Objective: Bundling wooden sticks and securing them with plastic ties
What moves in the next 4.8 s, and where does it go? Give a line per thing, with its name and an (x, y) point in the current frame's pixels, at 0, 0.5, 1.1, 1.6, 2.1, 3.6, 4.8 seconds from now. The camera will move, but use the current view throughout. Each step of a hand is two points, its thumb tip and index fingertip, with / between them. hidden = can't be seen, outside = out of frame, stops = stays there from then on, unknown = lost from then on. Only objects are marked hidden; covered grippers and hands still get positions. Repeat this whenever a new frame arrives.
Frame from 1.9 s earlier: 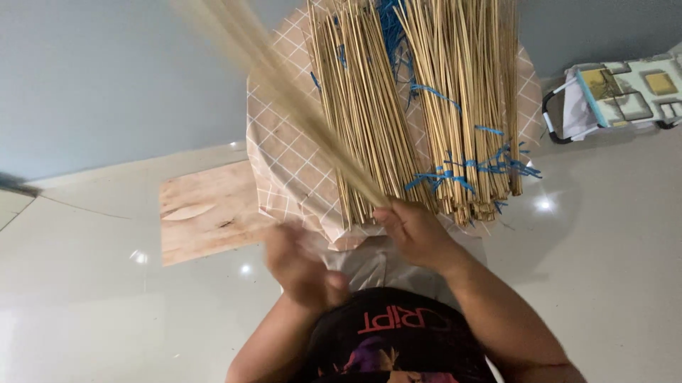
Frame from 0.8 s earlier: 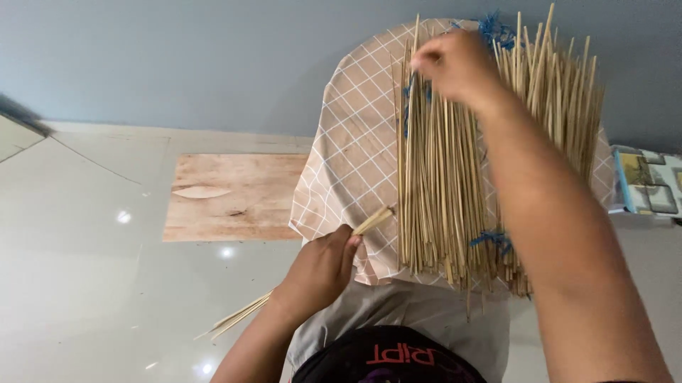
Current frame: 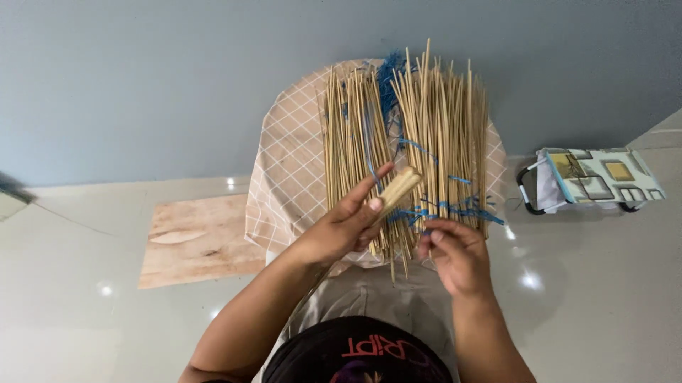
bundle of wooden sticks: (357, 226) (348, 215) (283, 253) (288, 268) (308, 268) (363, 157) (353, 185)
blue plastic tie: (382, 191) (373, 213) (358, 229) (378, 269) (384, 280) (402, 241) (382, 242)
left hand: (376, 201)/(391, 166) (366, 200)/(383, 187) (356, 227)/(369, 206) (361, 257)/(372, 238) (377, 272)/(383, 260) (398, 243)/(407, 235) (374, 246)/(375, 234)
right hand: (435, 236)/(428, 224) (436, 244)/(427, 234) (399, 257)/(383, 245) (375, 235)/(367, 236) (386, 248)/(383, 250) (405, 244)/(396, 247) (380, 243)/(376, 238)

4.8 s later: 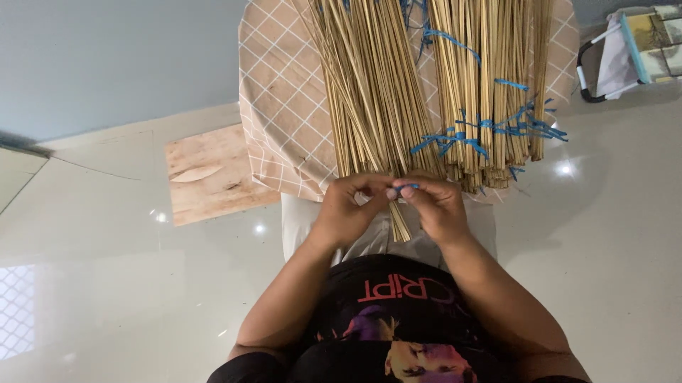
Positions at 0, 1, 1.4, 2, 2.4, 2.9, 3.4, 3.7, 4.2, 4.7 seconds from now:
bundle of wooden sticks: (360, 117) (363, 118) (363, 116) (357, 126) (349, 117) (123, 67) (173, 42) (291, 67) (552, 16) (542, 32)
blue plastic tie: (403, 188) (398, 202) (397, 192) (384, 200) (377, 211) (296, 181) (322, 151) (386, 235) (540, 117) hidden
left hand: (393, 195)/(394, 179) (390, 202)/(401, 191) (393, 205)/(394, 186) (363, 175)/(359, 167) (339, 165)/(369, 165) (249, 95)/(268, 135) (289, 90)/(299, 123) (374, 192)/(395, 180) (344, 131)/(320, 122) (350, 125)/(332, 118)
right hand: (401, 189)/(395, 182) (402, 201)/(395, 201) (400, 204)/(390, 201) (411, 223)/(398, 225) (394, 229)/(389, 224) (400, 241)/(387, 230) (402, 228)/(394, 208) (395, 237)/(380, 238) (548, 128)/(552, 112) (578, 106)/(578, 93)

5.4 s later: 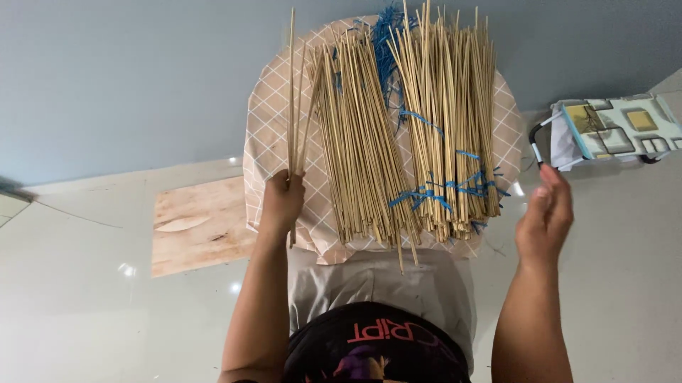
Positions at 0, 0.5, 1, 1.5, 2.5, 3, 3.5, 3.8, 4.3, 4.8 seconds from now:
bundle of wooden sticks: (296, 128) (333, 100) (324, 88) (356, 99) (426, 97) (447, 126) (484, 139) (480, 151) (480, 119) (494, 124)
left hand: (297, 175)/(300, 187) (339, 212)/(346, 220) (346, 215)/(352, 224) (362, 226)/(366, 236) (370, 232)/(366, 247) (367, 229)/(366, 243) (368, 235)/(374, 252) (349, 220)/(368, 228) (376, 240)/(378, 266) (383, 248)/(379, 254)
right hand: (545, 189)/(544, 169) (423, 218)/(400, 201) (422, 197)/(403, 195) (375, 209)/(367, 215) (393, 209)/(389, 213) (399, 207)/(390, 197) (396, 213)/(384, 205) (418, 202)/(402, 213) (391, 211)/(381, 219) (398, 213)/(390, 216)

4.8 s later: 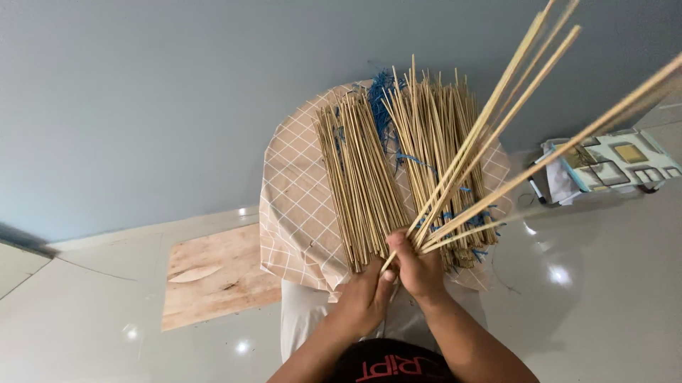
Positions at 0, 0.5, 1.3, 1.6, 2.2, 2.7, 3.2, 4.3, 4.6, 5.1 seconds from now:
bundle of wooden sticks: (474, 160) (452, 136) (153, 225) (190, 191) (231, 156) (265, 145) (204, 171) (256, 166) (257, 165) (221, 177)
left hand: (390, 274)/(387, 281) (281, 242)/(290, 226) (220, 232)/(246, 254) (279, 234)/(286, 250) (306, 197)/(312, 220) (316, 195)/(315, 216) (300, 194)/(312, 213) (329, 209)/(335, 217) (313, 203)/(325, 219) (309, 195)/(310, 217)
right hand: (401, 240)/(395, 244) (381, 171)/(369, 192) (309, 279)/(302, 278) (330, 268)/(331, 275) (340, 227)/(348, 227) (365, 206)/(368, 209) (335, 216)/(342, 225) (331, 230)/(332, 230) (343, 223)/(348, 225) (366, 213)/(373, 224)

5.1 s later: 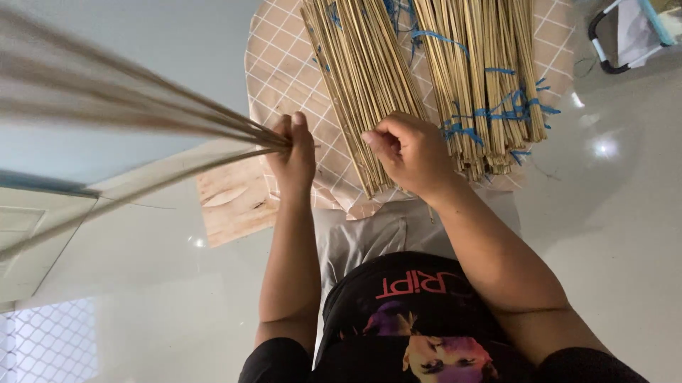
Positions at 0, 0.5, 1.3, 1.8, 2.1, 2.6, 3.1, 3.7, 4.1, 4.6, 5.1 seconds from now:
bundle of wooden sticks: (176, 112) (178, 201) (162, 186) (163, 167) (155, 128) (282, 216) (254, 180) (255, 177) (252, 178) (316, 190) (313, 200)
blue plastic tie: hidden hidden hidden hidden hidden hidden hidden hidden hidden (362, 182) (361, 150)
left hand: (296, 116)/(302, 143) (295, 149)/(312, 177) (259, 159)/(296, 181) (276, 167)/(307, 196) (297, 186)/(321, 202) (378, 190)/(376, 183) (330, 117)/(319, 126) (330, 120)/(318, 127) (321, 117)/(313, 126) (378, 147)/(389, 128) (358, 151)/(367, 101)
right hand: (368, 132)/(379, 144) (342, 182)/(338, 160) (381, 167)/(373, 134) (338, 212)/(343, 217) (341, 217)/(349, 241) (390, 184)/(397, 177) outside outside unknown

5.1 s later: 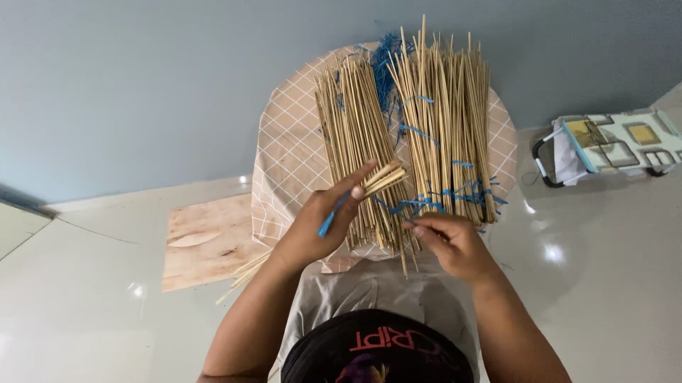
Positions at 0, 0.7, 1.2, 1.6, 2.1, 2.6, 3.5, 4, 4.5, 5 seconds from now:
bundle of wooden sticks: (314, 229) (329, 261) (348, 273) (298, 247) (390, 146) (384, 146) (359, 168) (354, 172) (357, 176) (358, 176)
blue plastic tie: (357, 197) (407, 262) (411, 293) (381, 233) (420, 234) (418, 226) (371, 222) (371, 227) (373, 237) (371, 237)
left hand: (357, 195)/(369, 160) (394, 255)/(392, 243) (399, 277)/(396, 272) (366, 237)/(359, 234) (432, 232)/(432, 230) (404, 231)/(410, 216) (366, 225)/(371, 221) (375, 226)/(373, 222) (369, 236)/(367, 225) (367, 233)/(379, 225)
right hand: (415, 228)/(401, 227) (390, 200)/(379, 203) (402, 244)/(389, 248) (376, 254)/(375, 248) (419, 239)/(410, 242) (405, 232)/(406, 230) (378, 221)/(384, 207) (378, 227)/(370, 217) (376, 233)/(372, 223) (379, 237)/(374, 229)

